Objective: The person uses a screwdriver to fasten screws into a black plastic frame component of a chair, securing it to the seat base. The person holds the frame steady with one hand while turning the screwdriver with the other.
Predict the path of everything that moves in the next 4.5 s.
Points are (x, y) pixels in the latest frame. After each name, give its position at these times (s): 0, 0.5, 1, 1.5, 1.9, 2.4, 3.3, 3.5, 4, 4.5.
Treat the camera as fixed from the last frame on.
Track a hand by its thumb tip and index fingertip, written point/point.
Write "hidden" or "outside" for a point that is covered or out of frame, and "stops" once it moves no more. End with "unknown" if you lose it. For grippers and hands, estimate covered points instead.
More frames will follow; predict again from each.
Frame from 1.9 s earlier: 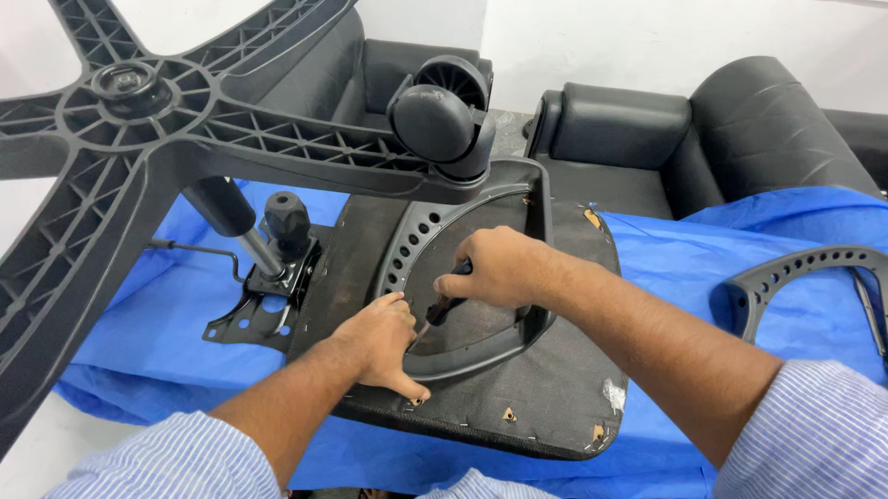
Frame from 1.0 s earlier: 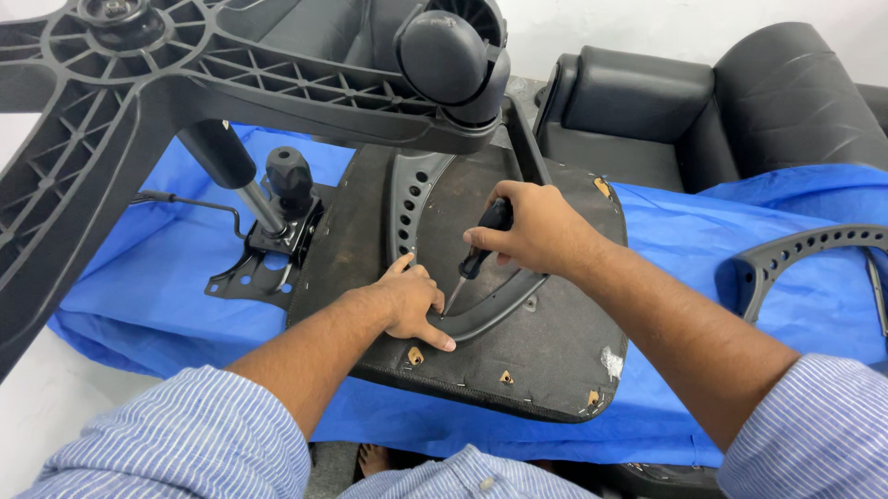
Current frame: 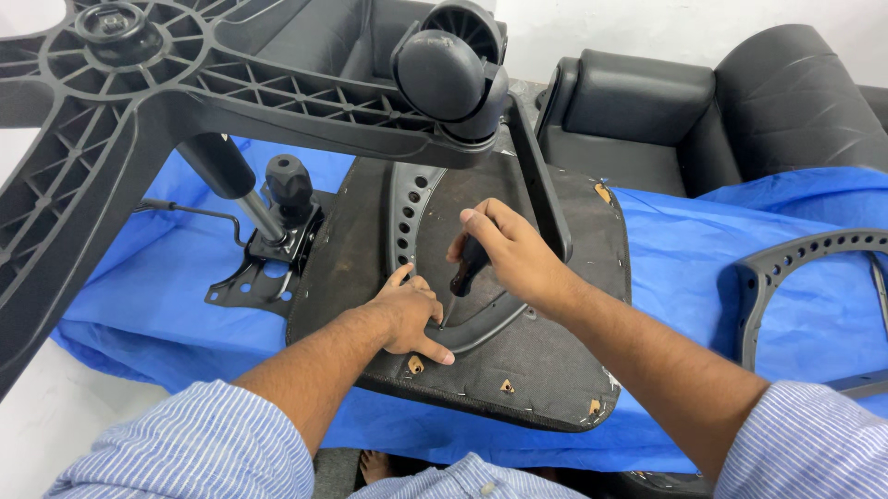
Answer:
black-handled screwdriver: (466, 273) (469, 274) (454, 277) (453, 233) (442, 198) (452, 166) (475, 253) (469, 263) (466, 266) (467, 273)
right hand: (468, 214)/(466, 237) (485, 209)/(476, 229) (459, 244)/(443, 257) (437, 256)/(431, 243) (423, 221)/(412, 209) (434, 191)/(420, 188) (463, 262)/(464, 244) (458, 275)/(462, 259) (452, 284)/(460, 267) (458, 294)/(459, 277)

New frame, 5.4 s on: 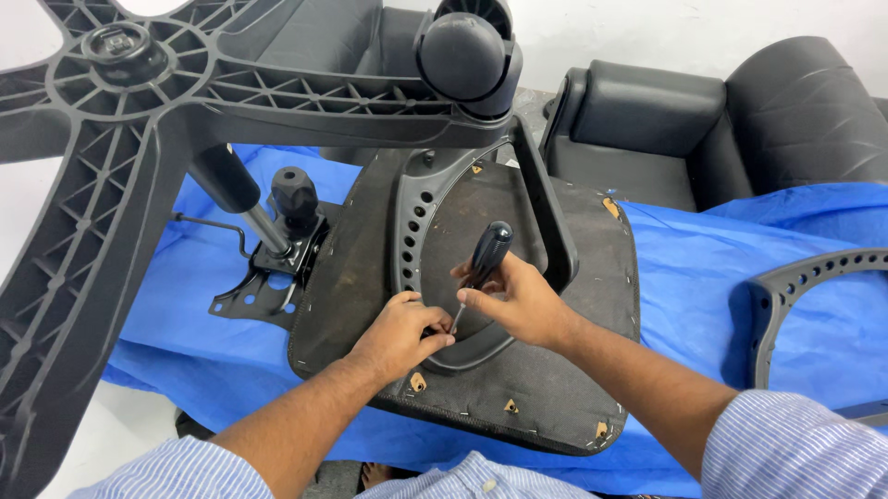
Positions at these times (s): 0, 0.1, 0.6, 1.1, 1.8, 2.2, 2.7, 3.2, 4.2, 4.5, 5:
black-handled screwdriver: (479, 273) (479, 272) (467, 285) (461, 293) (455, 297) (456, 298) (455, 297) (459, 298) stops
left hand: (452, 340)/(447, 331) (451, 339)/(447, 331) (451, 350)/(444, 335) (449, 376)/(436, 341) (451, 377)/(438, 344) (450, 379)/(433, 344) (452, 380)/(437, 343) (454, 382)/(429, 340) (455, 383)/(433, 335) (454, 383)/(430, 340) (456, 381)/(426, 341)
right hand: (463, 296)/(464, 269) (464, 279)/(467, 247) (488, 224)/(463, 242) (479, 240)/(455, 261) (459, 244)/(454, 260) (464, 243)/(445, 261) (460, 239)/(452, 254) (470, 241)/(450, 263) (469, 231)/(452, 230) (477, 245)/(456, 254) (457, 261)/(479, 266)

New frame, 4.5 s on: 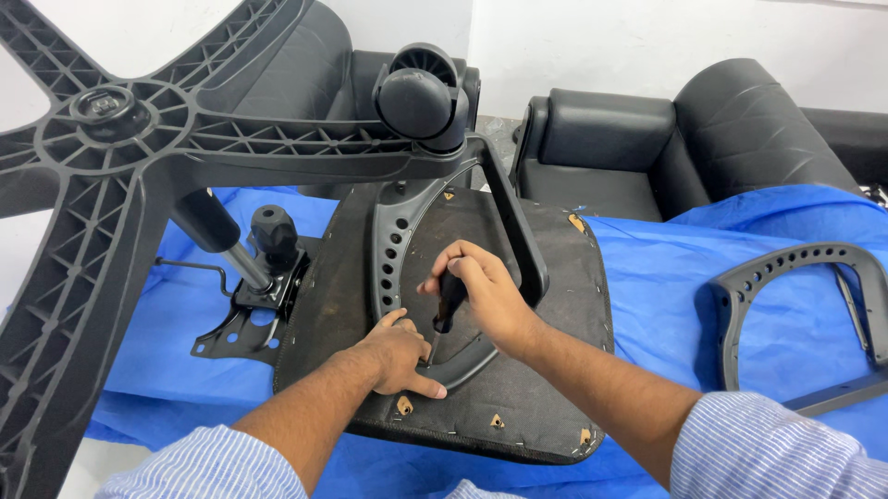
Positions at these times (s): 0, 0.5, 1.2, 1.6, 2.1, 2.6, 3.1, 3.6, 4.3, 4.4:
right hand: (452, 262)/(433, 272) (435, 279)/(457, 281) (442, 299)/(461, 287) (435, 303)/(457, 290) (453, 317)/(451, 299) (458, 317)/(462, 291) (440, 306)/(439, 295) (448, 313)/(449, 298) (443, 296)/(449, 290) (441, 309)/(444, 301)

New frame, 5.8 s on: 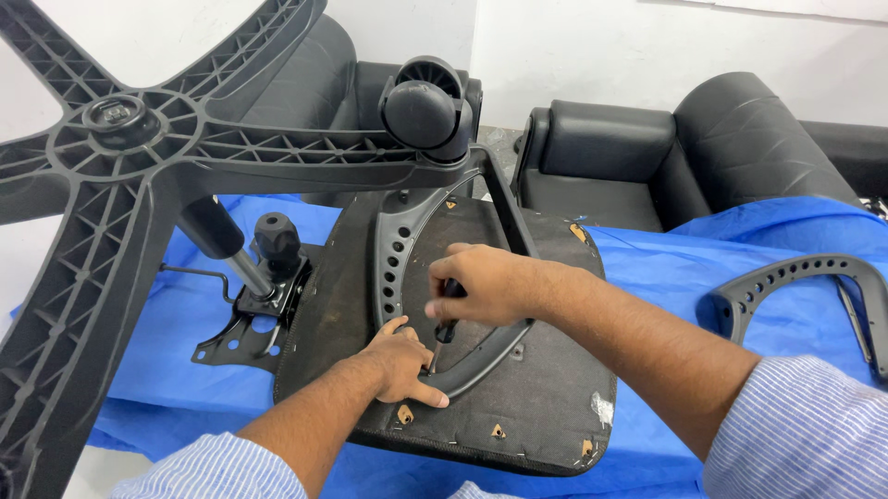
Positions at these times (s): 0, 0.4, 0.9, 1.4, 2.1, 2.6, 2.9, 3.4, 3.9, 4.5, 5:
right hand: (435, 316)/(449, 305) (438, 298)/(448, 289) (440, 309)/(446, 270) (423, 294)/(427, 283) (435, 297)/(449, 287) (429, 321)/(426, 292) (435, 305)/(410, 280) (442, 299)/(446, 287) (425, 297)/(446, 290) (421, 299)/(441, 281) (437, 312)/(434, 282)

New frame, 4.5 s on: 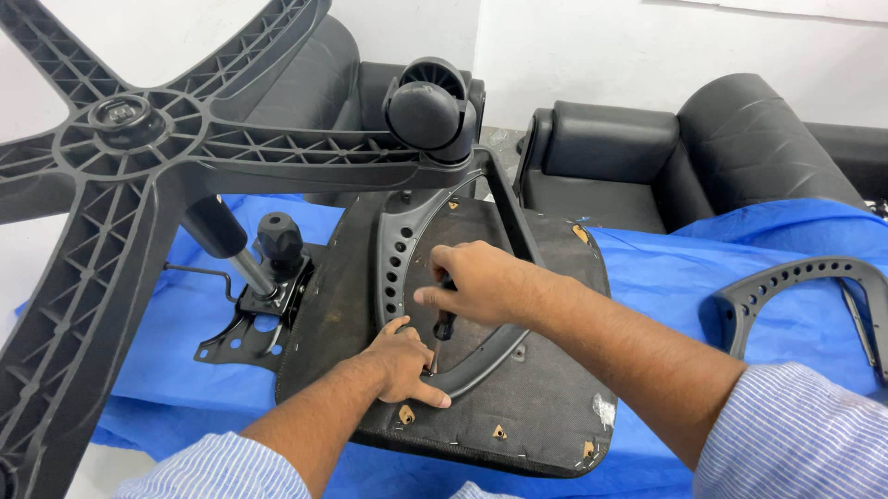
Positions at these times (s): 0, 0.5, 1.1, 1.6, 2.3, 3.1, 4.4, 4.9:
right hand: (424, 300)/(444, 282) (440, 313)/(436, 283) (448, 310)/(448, 288) (449, 310)/(447, 287) (441, 294)/(443, 286) (447, 304)/(429, 271) (432, 298)/(445, 301) (430, 311)/(446, 288)

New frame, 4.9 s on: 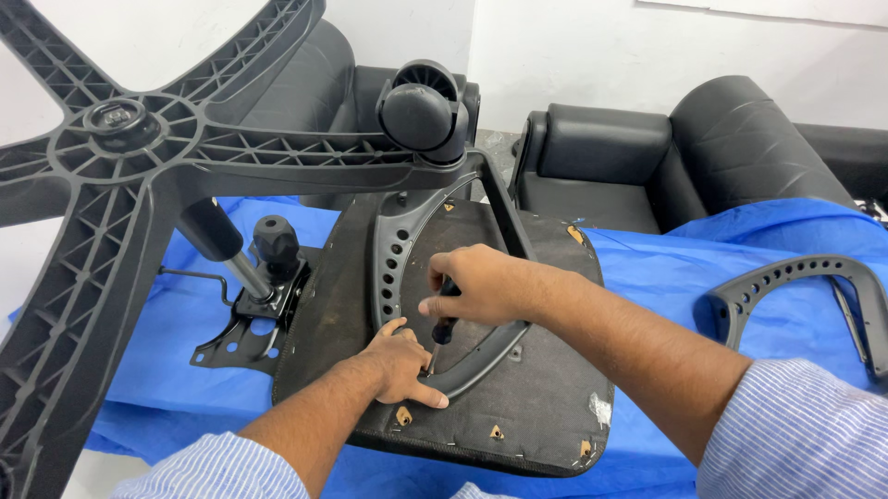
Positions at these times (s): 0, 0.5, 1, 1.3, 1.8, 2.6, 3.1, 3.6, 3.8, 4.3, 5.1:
black-handled screwdriver: (444, 326) (445, 330) (436, 327) (433, 326) (431, 327) (425, 327) (424, 326) (424, 328) (424, 327) (432, 316) (436, 319)
right hand: (426, 312)/(442, 290) (447, 330)/(445, 310) (421, 309)/(425, 289) (431, 316)/(429, 292) (416, 312)/(432, 285) (403, 295)/(395, 284) (412, 300)/(397, 285) (408, 313)/(386, 280) (409, 316)/(392, 274) (435, 306)/(419, 267) (448, 262)/(428, 278)

